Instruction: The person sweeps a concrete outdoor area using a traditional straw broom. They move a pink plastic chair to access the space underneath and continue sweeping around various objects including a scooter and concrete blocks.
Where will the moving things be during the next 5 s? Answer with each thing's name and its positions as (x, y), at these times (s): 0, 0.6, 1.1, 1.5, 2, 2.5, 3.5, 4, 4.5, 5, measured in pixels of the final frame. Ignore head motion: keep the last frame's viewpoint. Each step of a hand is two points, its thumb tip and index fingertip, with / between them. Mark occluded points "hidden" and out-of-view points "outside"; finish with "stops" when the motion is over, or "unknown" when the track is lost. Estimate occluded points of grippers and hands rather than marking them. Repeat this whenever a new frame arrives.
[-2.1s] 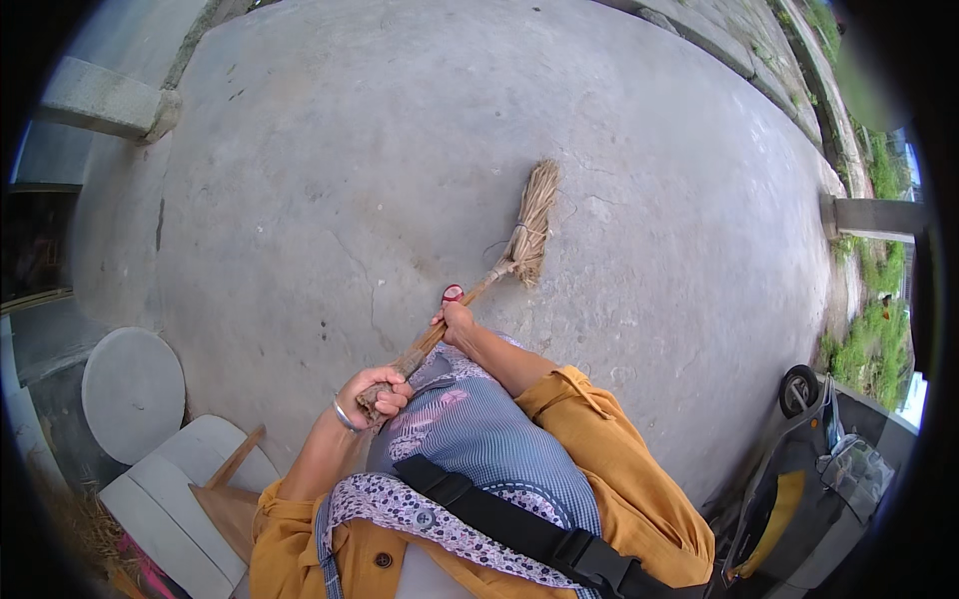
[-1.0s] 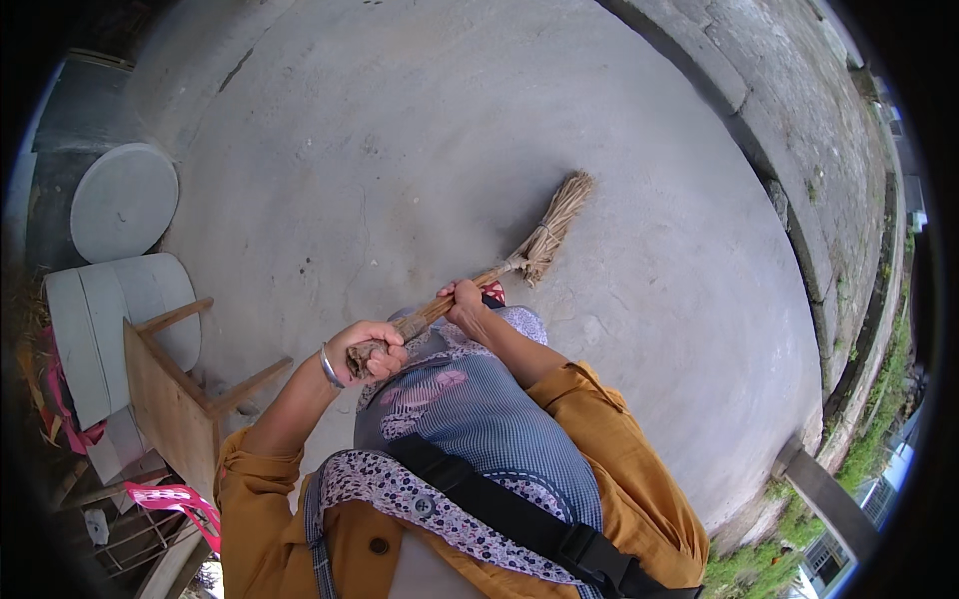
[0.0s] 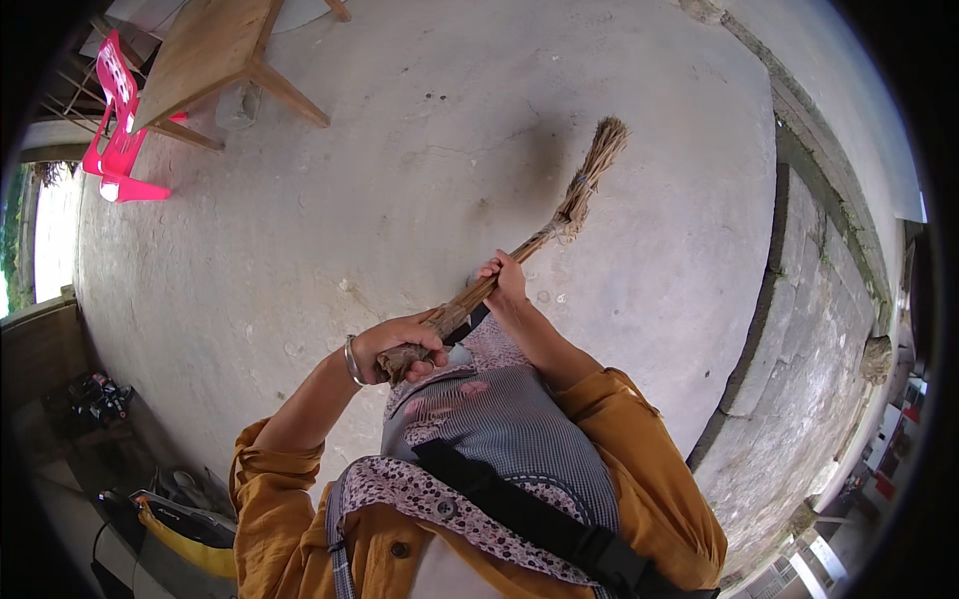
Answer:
straw broom with wooden handle: (524, 252) (418, 286) (587, 223) (570, 258) (649, 231) (624, 227) (664, 130) (591, 27) outside outside
left hand: (437, 342)/(456, 321) (456, 383)/(452, 370) (629, 331)/(608, 304) (653, 358)/(625, 331) (702, 307)/(694, 301) (698, 304)/(689, 294) (736, 175)/(730, 175) (609, 35)/(594, 40) outside outside
right hand: (498, 251)/(498, 261) (405, 293)/(414, 296) (550, 246)/(560, 253) (531, 283)/(544, 286) (613, 242)/(625, 245) (585, 240)/(596, 244) (634, 154)/(642, 160) (557, 65)/(564, 67) (506, 25)/(517, 27) (614, 3)/(622, 5)

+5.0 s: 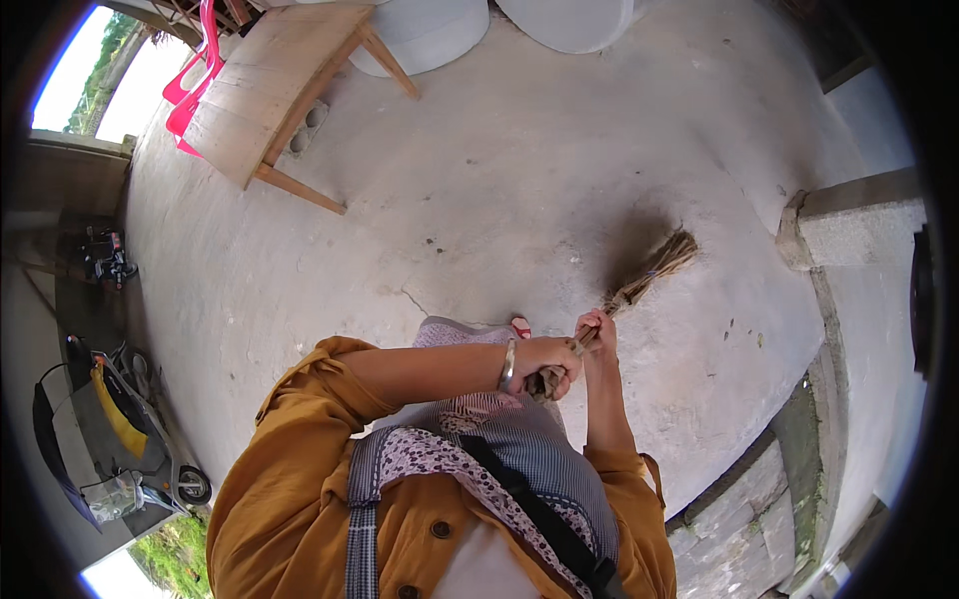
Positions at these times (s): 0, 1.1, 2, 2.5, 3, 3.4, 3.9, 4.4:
straw broom with wooden handle: (610, 308) (419, 77) (438, 10) outside outside outside outside outside
left hand: (578, 376)/(584, 368) (380, 80)/(390, 79) outside outside outside outside outside outside
right hand: (593, 308)/(598, 318) (425, 110)/(429, 114) (430, 50)/(437, 51) (442, 22)/(448, 25) (444, 7)/(450, 8) (460, 9)/(463, 12) (468, 20)/(470, 23) (453, 20)/(453, 23)

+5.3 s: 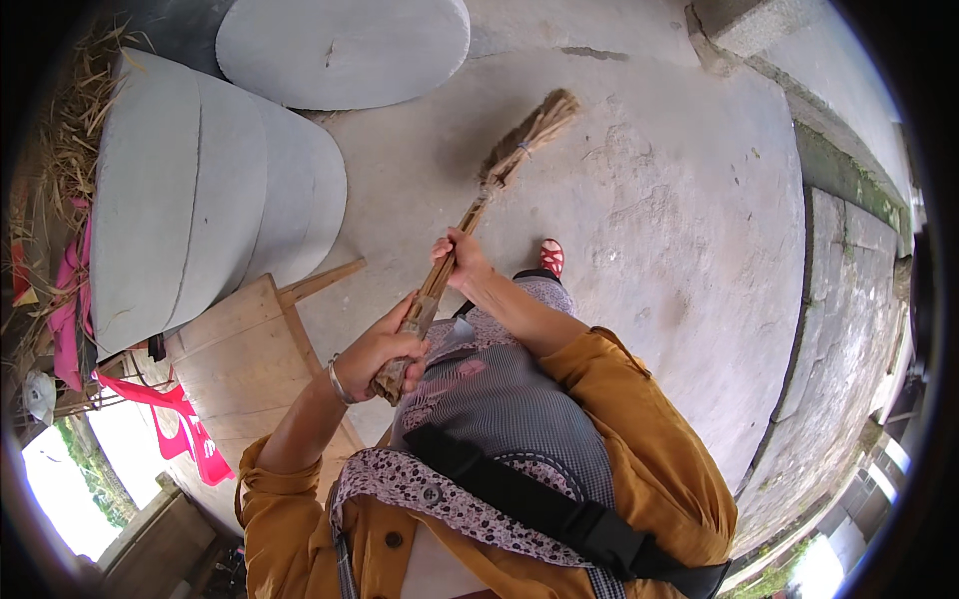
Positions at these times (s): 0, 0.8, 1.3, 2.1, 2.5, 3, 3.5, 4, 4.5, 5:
straw broom with wooden handle: (470, 220) (634, 250) (678, 247) (731, 246) (721, 241) (669, 209) (687, 163) (706, 86) (718, 50) (761, 77)
left hand: (423, 348)/(430, 293) (686, 334)/(680, 326) (706, 351)/(697, 312) (738, 340)/(733, 309) (727, 314)/(730, 300) (706, 312)/(697, 278) (737, 217)/(732, 208) (732, 90)/(740, 109) (763, 72)/(763, 72) (812, 109)/(807, 106)
right hand: (446, 228)/(449, 237) (601, 251)/(606, 257) (625, 241)/(631, 247) (687, 239)/(691, 246) (676, 237)/(680, 241) (607, 210)/(614, 216) (639, 172)/(648, 176) (655, 100)/(662, 104) (699, 63)/(699, 65) (747, 95)/(746, 98)

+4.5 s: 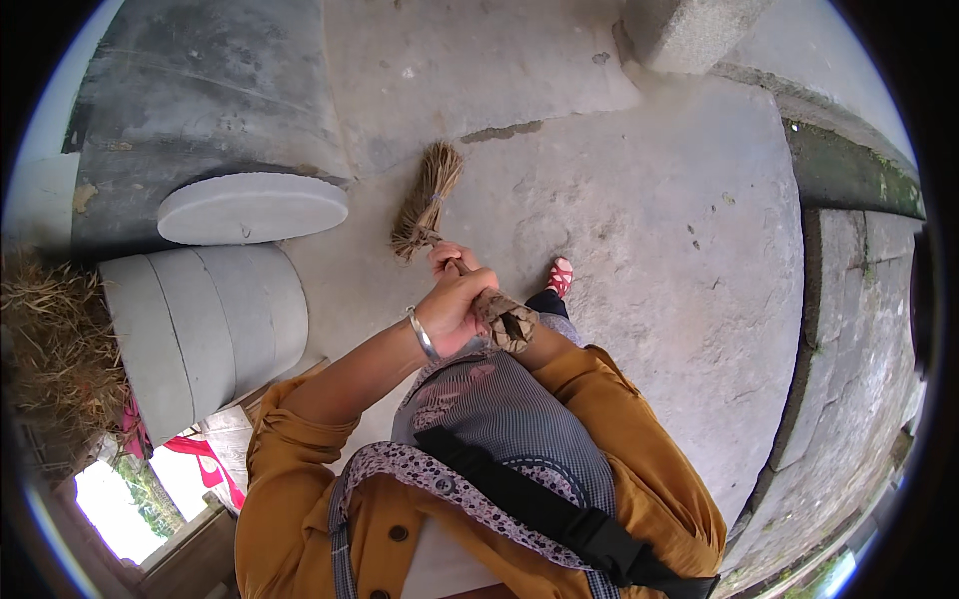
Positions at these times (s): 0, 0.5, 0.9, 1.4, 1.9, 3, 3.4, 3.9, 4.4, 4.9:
straw broom with wooden handle: (444, 250) (570, 225) (593, 197) (488, 219) (455, 198) (529, 185) (563, 193) (454, 198) (573, 205) (564, 196)
left hand: (491, 282)/(489, 284) (646, 286)/(641, 278) (606, 281)/(602, 259) (445, 310)/(472, 304) (455, 302)/(455, 300) (480, 317)/(493, 285) (463, 335)/(486, 301) (449, 327)/(451, 298) (448, 344)/(475, 309) (496, 323)/(509, 290)
right hand: (455, 249)/(457, 251) (580, 236)/(580, 238) (576, 204)/(582, 217) (453, 240)/(455, 244) (441, 218)/(443, 222) (509, 205)/(514, 210) (528, 218)/(536, 224) (439, 226)/(450, 229) (529, 231)/(539, 240) (526, 221)/(536, 228)

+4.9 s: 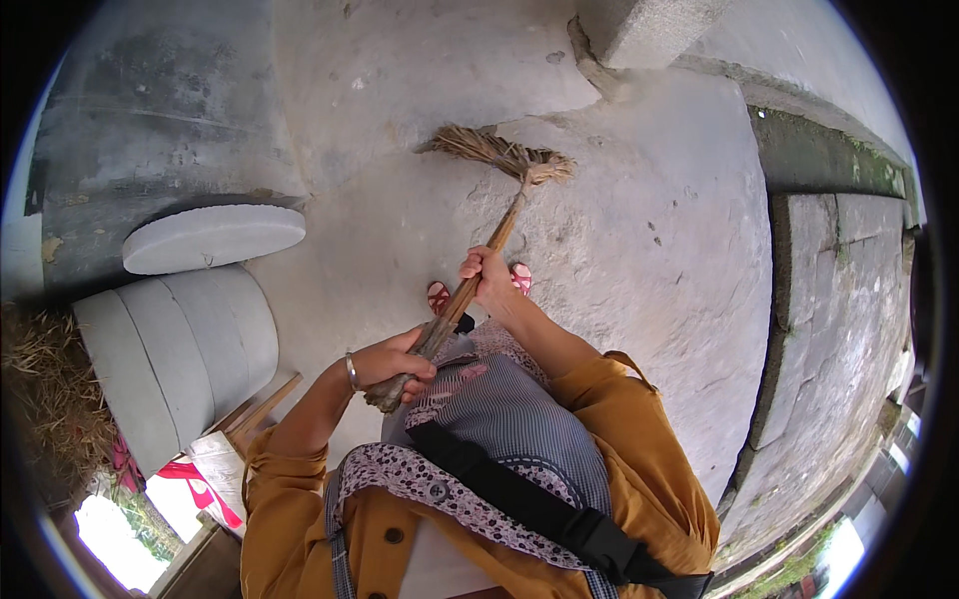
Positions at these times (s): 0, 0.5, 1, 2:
straw broom with wooden handle: (503, 229) (558, 229) (616, 239) (642, 214)
left hand: (433, 372)/(448, 334) (448, 377)/(471, 328) (506, 338)/(524, 311) (553, 272)/(564, 251)
right hand: (470, 249)/(480, 256) (509, 247)/(518, 257) (569, 239)/(575, 251) (592, 204)/(597, 215)

